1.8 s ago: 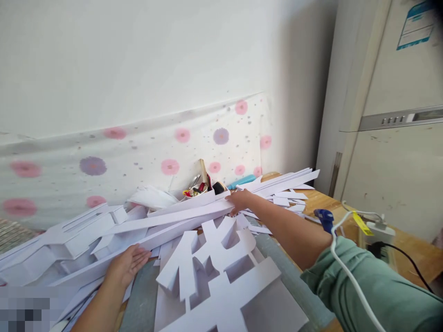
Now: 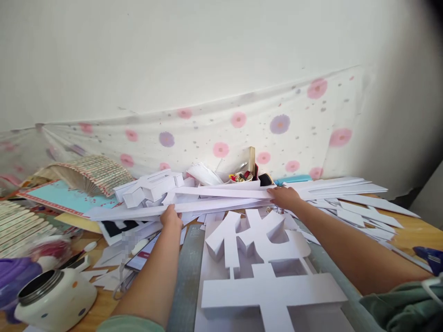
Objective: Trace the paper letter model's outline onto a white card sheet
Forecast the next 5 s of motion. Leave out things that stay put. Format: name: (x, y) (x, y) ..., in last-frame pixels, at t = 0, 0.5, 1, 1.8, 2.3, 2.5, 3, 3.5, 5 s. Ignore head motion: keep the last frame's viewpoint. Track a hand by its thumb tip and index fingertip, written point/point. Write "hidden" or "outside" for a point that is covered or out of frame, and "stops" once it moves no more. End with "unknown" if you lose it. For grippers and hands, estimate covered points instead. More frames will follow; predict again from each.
bundle of long white paper strips: (242, 196) (244, 198) (249, 197) (263, 197) stops
left hand: (170, 201)/(170, 204) (162, 197)/(163, 199) (181, 209)/(184, 212) (142, 318)/(138, 323) (145, 309)/(137, 321) (144, 309)/(137, 319) (147, 313)/(141, 321) (145, 316)/(142, 323) (146, 316)/(142, 322)

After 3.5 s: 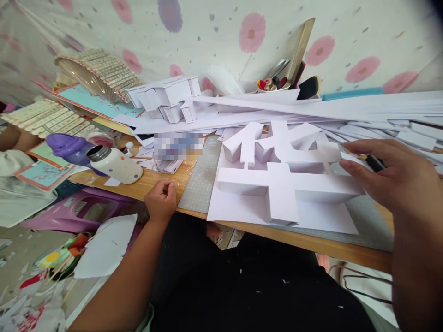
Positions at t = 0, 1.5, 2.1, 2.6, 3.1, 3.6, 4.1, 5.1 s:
left hand: (173, 183)/(173, 186) (174, 182)/(173, 186) (174, 183)/(173, 186) (174, 183)/(173, 186) (171, 185)/(173, 187) (171, 185)/(174, 187) (159, 202)/(163, 203) (167, 201)/(168, 200)
right hand: (342, 159)/(343, 145) (340, 159)/(340, 147) (338, 159)/(339, 147) (338, 161)/(338, 148) (335, 162)/(333, 151) (334, 166)/(332, 151) (347, 161)/(346, 149) (340, 161)/(339, 149)

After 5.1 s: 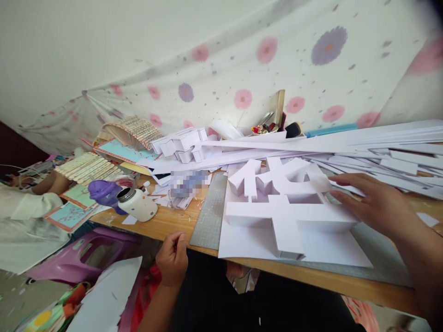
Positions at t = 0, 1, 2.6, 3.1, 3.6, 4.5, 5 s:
red pencil: hidden hidden hidden hidden outside (401, 268) (387, 268)
left hand: (182, 237)/(183, 235) (177, 254)/(179, 249) unknown

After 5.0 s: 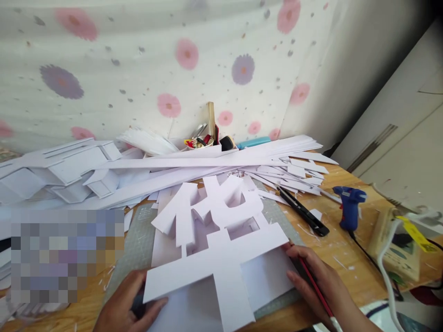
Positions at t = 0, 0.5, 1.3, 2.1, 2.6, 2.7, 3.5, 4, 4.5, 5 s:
red pencil: (315, 288) (360, 327) outside outside outside (216, 306) (174, 194) (156, 200) (154, 204) (159, 216)
black utility knife: (303, 211) (303, 211) (303, 211) (303, 211) (303, 211) (303, 211) (286, 196) (196, 187) (194, 194) (268, 128)
right hand: (290, 270)/(289, 259) (324, 293)/(306, 257) outside outside outside (220, 307)/(186, 298) (295, 205)/(288, 199) (189, 200)/(188, 170) (185, 213)/(197, 191) (253, 139)/(261, 144)

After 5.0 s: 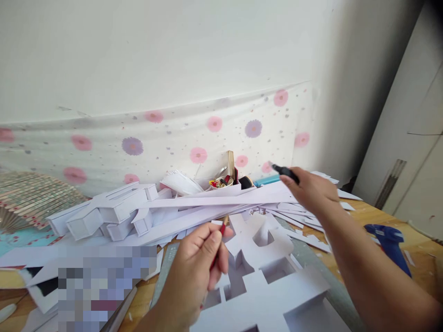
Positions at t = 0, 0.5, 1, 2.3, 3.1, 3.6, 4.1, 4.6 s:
red pencil: (218, 242) (211, 258) (219, 262) (212, 258) (208, 248) (212, 249) stops
black utility knife: (287, 172) (241, 224) (279, 177) (243, 223) (249, 210) (242, 220) (254, 201) (243, 223)
left hand: (220, 227)/(228, 234) (222, 226)/(224, 253) (228, 230)/(236, 234) (218, 225)/(220, 238) (219, 218)/(218, 231) (219, 221)/(221, 248) (220, 222)/(229, 228) (219, 222)/(226, 239)
right hand: (276, 181)/(282, 184) (239, 236)/(243, 225) (269, 186)/(275, 187) (238, 234)/(244, 226) (244, 218)/(253, 218) (236, 232)/(241, 222) (254, 204)/(263, 207) (239, 235)/(247, 227)

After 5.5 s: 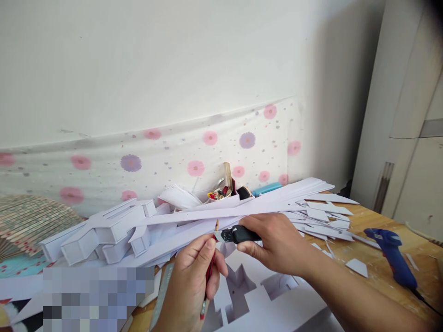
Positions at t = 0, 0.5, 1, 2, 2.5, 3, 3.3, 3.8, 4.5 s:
black utility knife: (239, 234) (239, 225) (240, 231) (240, 231) (271, 185) (241, 230) (239, 235) (262, 197) (271, 187)
left hand: (217, 237)/(220, 262) (217, 235)/(223, 241) (215, 238)/(216, 251) (215, 234)/(218, 251) (219, 236)/(223, 249) (216, 236)/(216, 248) (215, 238)/(212, 252) (217, 237)/(218, 247) (217, 242)/(222, 255)
right hand: (236, 245)/(247, 239) (243, 221)/(251, 218) (235, 241)/(248, 238) (237, 241)/(247, 235) (263, 192)/(272, 199) (237, 239)/(246, 233) (234, 247)/(243, 238) (259, 202)/(267, 205) (263, 195)/(271, 199)

